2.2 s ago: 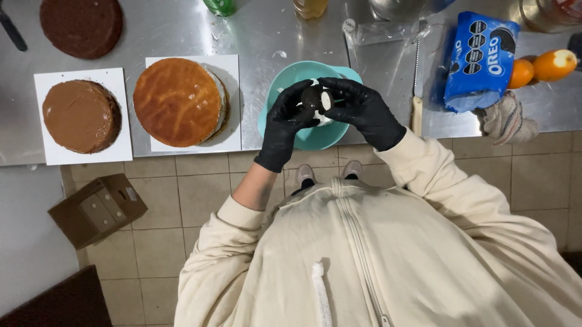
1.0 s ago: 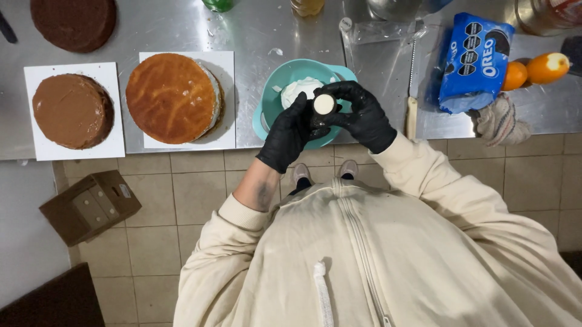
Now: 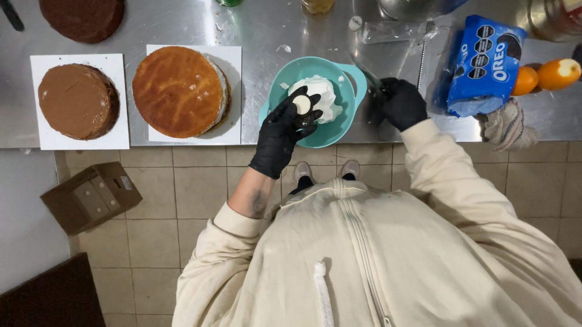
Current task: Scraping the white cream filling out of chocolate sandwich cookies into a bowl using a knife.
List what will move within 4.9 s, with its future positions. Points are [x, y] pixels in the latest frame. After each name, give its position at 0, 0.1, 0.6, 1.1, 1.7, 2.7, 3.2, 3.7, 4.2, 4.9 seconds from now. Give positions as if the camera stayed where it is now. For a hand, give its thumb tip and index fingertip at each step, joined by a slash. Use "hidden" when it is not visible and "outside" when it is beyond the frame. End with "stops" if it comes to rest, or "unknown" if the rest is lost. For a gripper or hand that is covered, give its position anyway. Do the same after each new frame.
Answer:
chocolate sandwich cookie pieces: [303, 107] [302, 106] [313, 106] [318, 110] [306, 104] [315, 101] [321, 100] [322, 97] [332, 85] [338, 72]
small dark-handled knife: [373, 80] [387, 82] [364, 120] [362, 131] [350, 128] [368, 101] [380, 100] [392, 96] [351, 61] [358, 50]
left hand: [293, 105]/[304, 91] [293, 105]/[303, 91] [312, 111]/[311, 90] [316, 114]/[317, 93] [300, 112]/[297, 92] [309, 104]/[309, 90] [312, 101]/[313, 90] [311, 97]/[314, 88] [313, 88]/[315, 77] [321, 86]/[325, 72]
right hand: [378, 92]/[379, 82] [389, 97]/[390, 91] [364, 137]/[359, 111] [359, 143]/[349, 122] [353, 136]/[344, 119] [363, 124]/[350, 105] [365, 124]/[353, 105] [363, 121]/[362, 99] [325, 93]/[331, 74] [334, 80]/[333, 73]

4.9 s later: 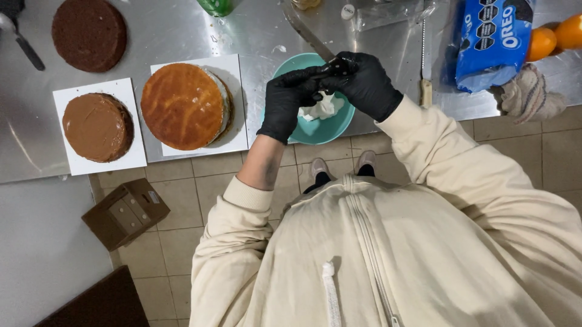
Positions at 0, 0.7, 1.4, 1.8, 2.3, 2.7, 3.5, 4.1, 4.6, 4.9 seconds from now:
chocolate sandwich cookie pieces: [326, 73] [405, 76] hidden hidden hidden hidden [401, 89] stops
small dark-handled knife: [326, 55] [415, 59] [417, 103] [401, 107] [434, 90] stops
striped dish cloth: [529, 95] [529, 95] [529, 95] [529, 95] [529, 95] [529, 95] [529, 95] [529, 95] [511, 104] [528, 97]
whole orange: [540, 44] [540, 44] [540, 44] [540, 44] [540, 44] [540, 44] [540, 44] [540, 44] [540, 44] [521, 60]
partly peeled orange: [570, 32] [570, 32] [570, 32] [570, 32] [570, 32] [570, 32] [570, 32] [570, 32] [570, 32] [562, 57]
left hand: [315, 88]/[318, 72] [388, 79]/[396, 70] [371, 96]/[372, 88] [367, 97]/[369, 82] [385, 103]/[384, 73] [412, 110]/[427, 88] [398, 110]/[407, 88] [455, 163]/[475, 139] [458, 152]/[492, 130] [475, 145]/[504, 119]
right hand: [324, 80]/[324, 74] [398, 84]/[399, 75] [404, 110]/[406, 90] [388, 127]/[391, 97] [422, 135]/[416, 124] [535, 138]/[549, 124] outside [577, 88]/outside [547, 113]/outside outside

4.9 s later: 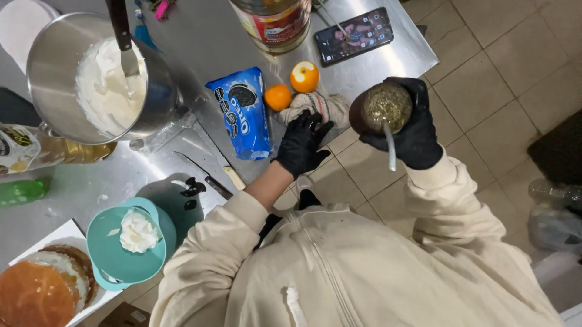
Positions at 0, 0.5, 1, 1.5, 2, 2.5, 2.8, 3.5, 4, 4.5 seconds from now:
mate cup with metal straw: [382, 109] [402, 211] [383, 256] [374, 277] [398, 129] [399, 46] [403, 40] [406, 31] stops
striped dish cloth: [320, 108] [321, 92] stops
whole orange: [278, 97] [273, 58] stops
partly peeled orange: [305, 77] [307, 55] stops
blue Oreo package: [242, 111] [242, 111] [242, 111] [242, 111] [242, 111] [242, 111] [243, 108] [260, 89] [240, 91] [199, 105]
wrapped sleeve of cookies: hidden hidden hidden hidden hidden hidden hidden hidden [247, 152] [227, 155]
left hand: [328, 154]/[331, 123] [331, 154]/[336, 134] [269, 188]/[273, 176] [257, 189]/[259, 176] [251, 187]/[253, 176] [252, 193]/[250, 182] [269, 165]/[265, 146] [291, 113]/[291, 118] [248, 160]/[246, 141] [222, 183]/[222, 166]
right hand: [361, 138]/[396, 82] [387, 239]/[410, 150] [389, 277]/[381, 180] [385, 295]/[379, 188] [363, 167]/[415, 91] [388, 62]/[418, 28] [387, 63]/[426, 22] [289, 136]/[286, 105] [272, 69]/[269, 43] [253, 89]/[242, 75]

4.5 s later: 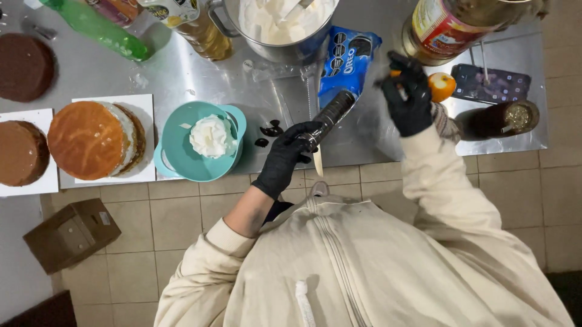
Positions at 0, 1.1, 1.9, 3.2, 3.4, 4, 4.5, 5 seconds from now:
blue Oreo package: [346, 64] [329, 50] stops
wrapped sleeve of cookies: [327, 119] [347, 128] [345, 121] [342, 131] [341, 130] [346, 124] stops
left hand: [307, 139]/[314, 126] [331, 157]/[330, 117] [350, 138]/[347, 105] [339, 142]/[337, 127] [337, 144]/[337, 127] [331, 137]/[346, 126] [331, 141]/[340, 126] [332, 140]/[339, 128]
right hand: [386, 81]/[387, 64] [366, 114]/[362, 97] [352, 131]/[356, 107] [349, 130]/[349, 127] [347, 130]/[349, 125] [350, 130]/[347, 122] [349, 132]/[344, 122] [350, 134]/[342, 125]

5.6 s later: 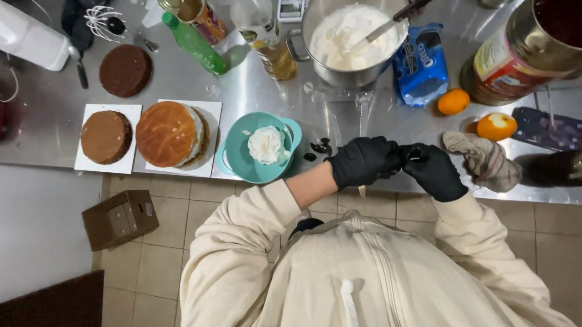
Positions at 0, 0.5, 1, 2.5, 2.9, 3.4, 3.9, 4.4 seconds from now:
right hand: [405, 166]/[402, 153] [400, 168]/[398, 158] [401, 165]/[402, 155] [389, 174]/[397, 144] [381, 168]/[381, 158] [391, 168]/[393, 154] [391, 168]/[392, 153] [398, 176]/[391, 157]

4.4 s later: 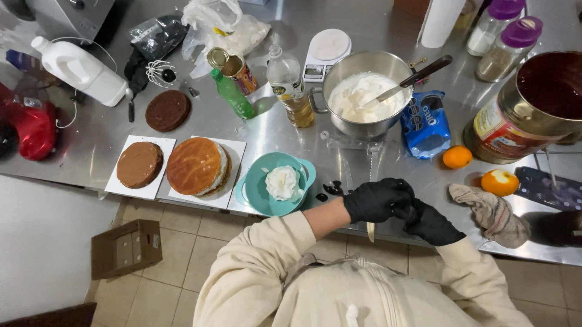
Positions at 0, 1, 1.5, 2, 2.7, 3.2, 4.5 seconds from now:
left hand: [397, 211]/[410, 202] [401, 212]/[406, 198] [404, 207]/[416, 200] [399, 208]/[410, 203] [395, 206]/[406, 201] [387, 210]/[399, 206] [399, 209]/[405, 203]
right hand: [405, 225]/[399, 206] [402, 213]/[401, 198] [397, 211]/[395, 194] [396, 218]/[392, 202] [392, 212]/[395, 203] [388, 213]/[392, 201] [397, 227]/[401, 208]

